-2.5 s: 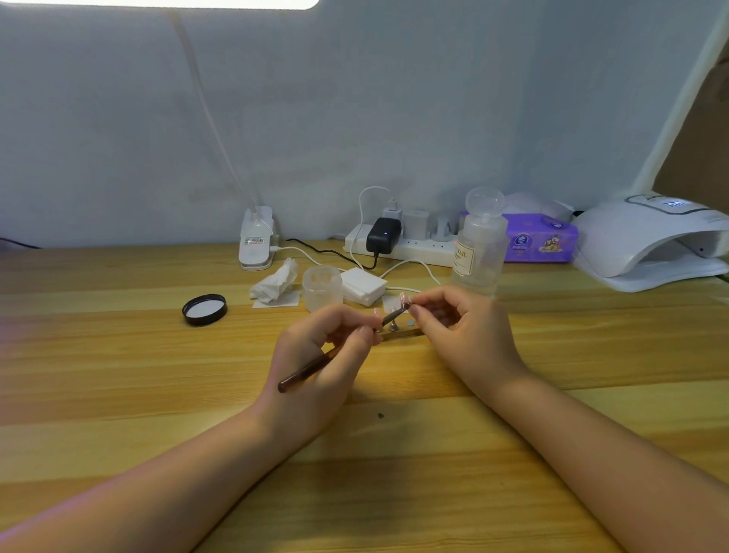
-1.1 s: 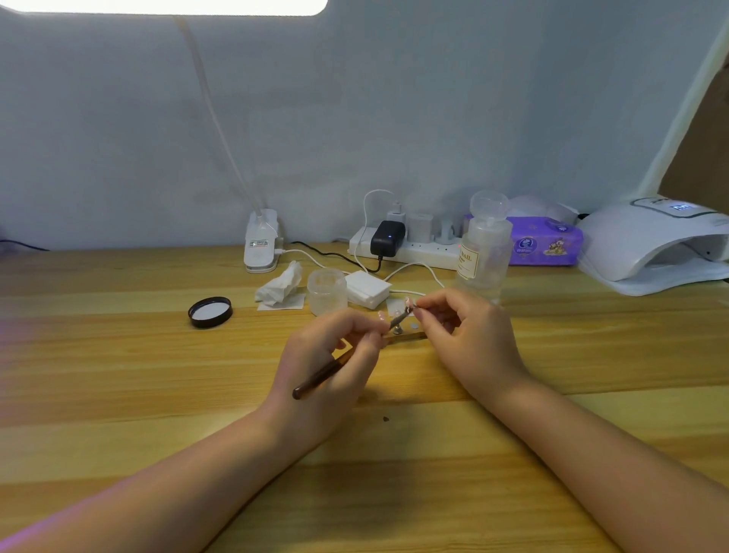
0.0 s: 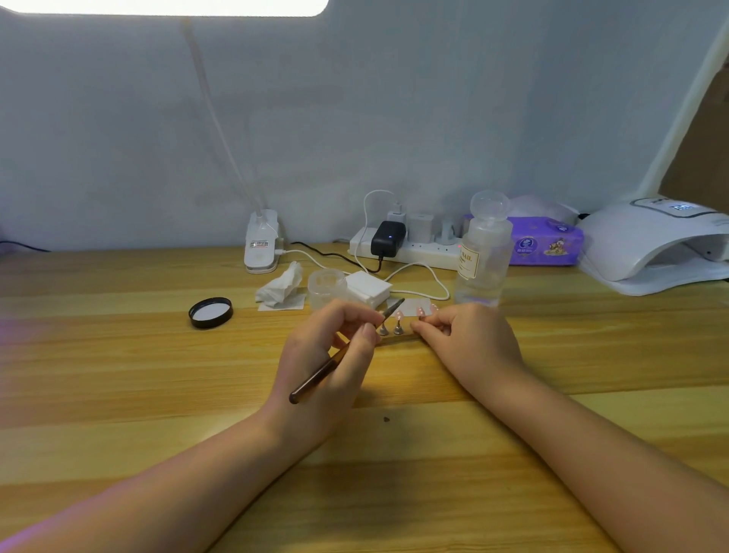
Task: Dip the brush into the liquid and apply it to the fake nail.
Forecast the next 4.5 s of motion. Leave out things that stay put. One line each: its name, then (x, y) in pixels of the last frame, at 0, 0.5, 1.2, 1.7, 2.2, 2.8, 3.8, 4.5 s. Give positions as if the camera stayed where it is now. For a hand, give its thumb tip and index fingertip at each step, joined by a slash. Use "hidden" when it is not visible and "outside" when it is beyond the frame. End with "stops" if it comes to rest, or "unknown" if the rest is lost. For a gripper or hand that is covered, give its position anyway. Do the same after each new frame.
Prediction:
brown-handled nail brush: (346, 350) (342, 345) (342, 346) (350, 346) (357, 344) (353, 350) (324, 314) (311, 248)
pink fake nail on metal peg: (421, 317) (405, 327) stops
pink fake nail on metal peg: hidden (437, 317) (421, 323) (423, 310) (416, 306) (415, 304) (430, 296) (426, 303)
left hand: (372, 325)/(388, 317) (367, 323)/(382, 316) (367, 322)/(382, 314) (380, 324)/(390, 310) (387, 329)/(400, 313) (380, 331)/(396, 320) (362, 296)/(370, 299) (329, 248)/(322, 269)
right hand: (411, 317)/(416, 325) (424, 310)/(451, 324) (411, 320)/(417, 315) (419, 313)/(418, 314) (418, 311)/(412, 301) (419, 311)/(412, 300) (425, 304)/(426, 300) (424, 309)/(425, 315)

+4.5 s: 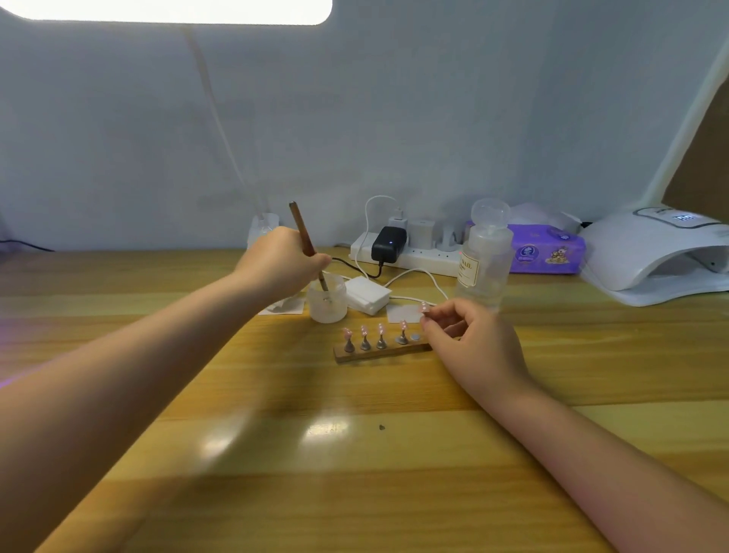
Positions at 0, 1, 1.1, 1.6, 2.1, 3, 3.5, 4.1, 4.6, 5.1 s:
brown-handled nail brush: (311, 253) (299, 249) (310, 293) (351, 347) (351, 346) (344, 344) (338, 341) (345, 353) (339, 344) (340, 349)
left hand: (329, 253)/(321, 274) (329, 240)/(335, 240) (356, 280)/(362, 271) (382, 333)/(390, 314) (382, 333)/(390, 312) (378, 329)/(386, 313) (361, 324)/(378, 315) (370, 336)/(392, 322) (370, 327)/(379, 308) (368, 333)/(384, 314)
right hand: (422, 316)/(423, 322) (418, 315)/(416, 312) (417, 316)/(416, 311) (414, 318)/(409, 308) (413, 319)/(406, 311) (414, 319)/(408, 311) (412, 319)/(409, 312) (416, 321)/(409, 310) stops

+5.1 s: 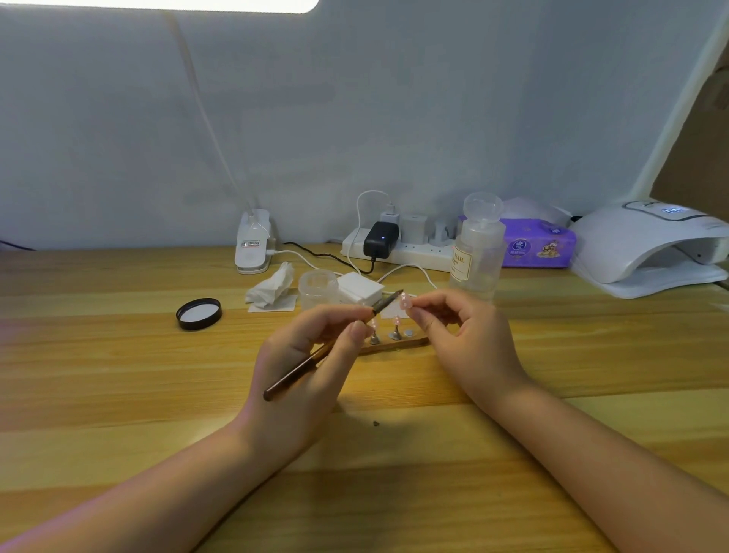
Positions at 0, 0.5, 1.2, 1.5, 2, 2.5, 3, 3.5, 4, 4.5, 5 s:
brown-handled nail brush: (333, 344) (338, 355) (344, 354) (341, 362) (341, 362) (338, 360) (336, 357) (337, 350) (347, 356) (338, 358) (336, 355)
left hand: (361, 328)/(377, 309) (366, 335)/(382, 319) (377, 338)/(388, 316) (374, 343)/(388, 335) (369, 343)/(386, 336) (366, 341)/(383, 333) (365, 337)/(385, 325) (367, 332)/(383, 315) (375, 341)/(393, 322) (366, 342)/(382, 332) (365, 335)/(383, 327)

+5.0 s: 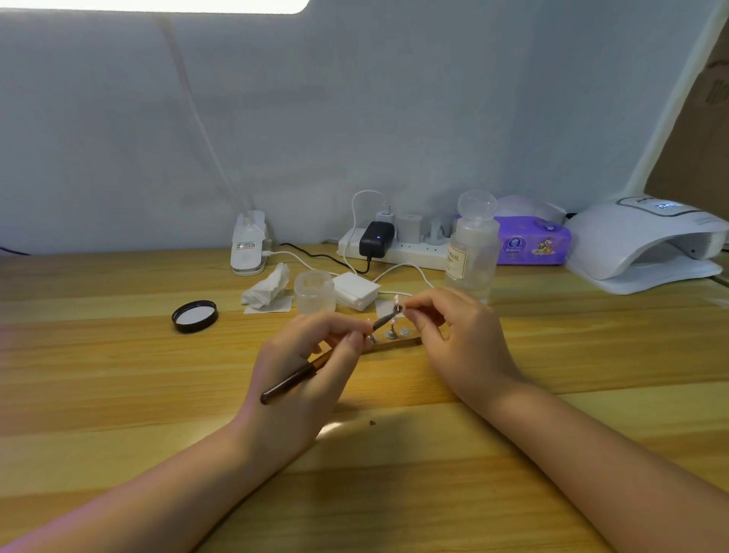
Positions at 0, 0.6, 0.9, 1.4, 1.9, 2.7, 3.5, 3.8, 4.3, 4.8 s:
brown-handled nail brush: (330, 355) (328, 349) (322, 344) (323, 342) (322, 346) (338, 356) (316, 347) (316, 347) (316, 344) (307, 339)
pink fake nail on metal peg: (400, 306) (400, 305) (400, 304) (402, 305) (399, 306) (398, 312) (416, 304) (411, 323) (410, 326) (408, 331)
left hand: (359, 334)/(378, 326) (354, 328)/(373, 322) (347, 320)/(362, 318) (346, 321)/(365, 314) (349, 323)/(366, 315) (368, 336)/(385, 316) (341, 322)/(360, 310) (344, 322)/(360, 311) (341, 321)/(357, 310) (330, 316)/(349, 303)
right hand: (410, 310)/(401, 302) (407, 312)/(399, 306) (406, 312)/(400, 306) (403, 314)/(396, 305) (406, 310)/(399, 303) (403, 318)/(397, 310) (412, 309)/(412, 311) (404, 324)/(408, 324) (405, 334)/(403, 318) (403, 348)/(414, 332)

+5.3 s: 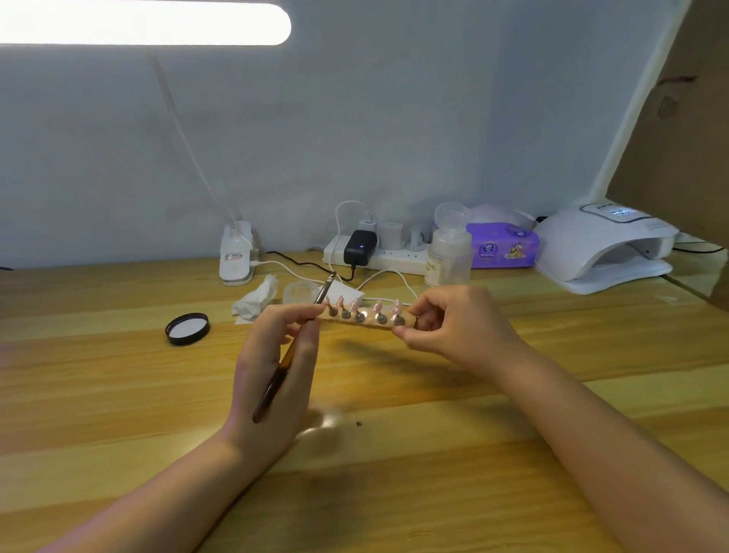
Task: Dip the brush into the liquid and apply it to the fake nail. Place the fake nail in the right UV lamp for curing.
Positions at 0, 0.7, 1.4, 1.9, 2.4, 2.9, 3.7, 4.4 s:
brown-handled nail brush: (295, 345) (468, 294) (519, 321) (520, 321) (521, 322) (519, 322) (511, 314) (380, 318)
wooden fake-nail holder bar: (366, 317) (599, 259) (664, 279) (642, 271) (623, 264) stops
pink fake nail on metal peg: (379, 314) (612, 272) (665, 283) hidden hidden hidden hidden hidden
pink fake nail on metal peg: (398, 315) (633, 284) (678, 293) hidden hidden hidden hidden hidden
left hand: (310, 323)/(325, 307) (487, 269)/(512, 261) (534, 303)/(538, 300) unknown
right hand: (393, 329)/(404, 318) (624, 298)/(647, 295) (662, 292)/(685, 307) unknown

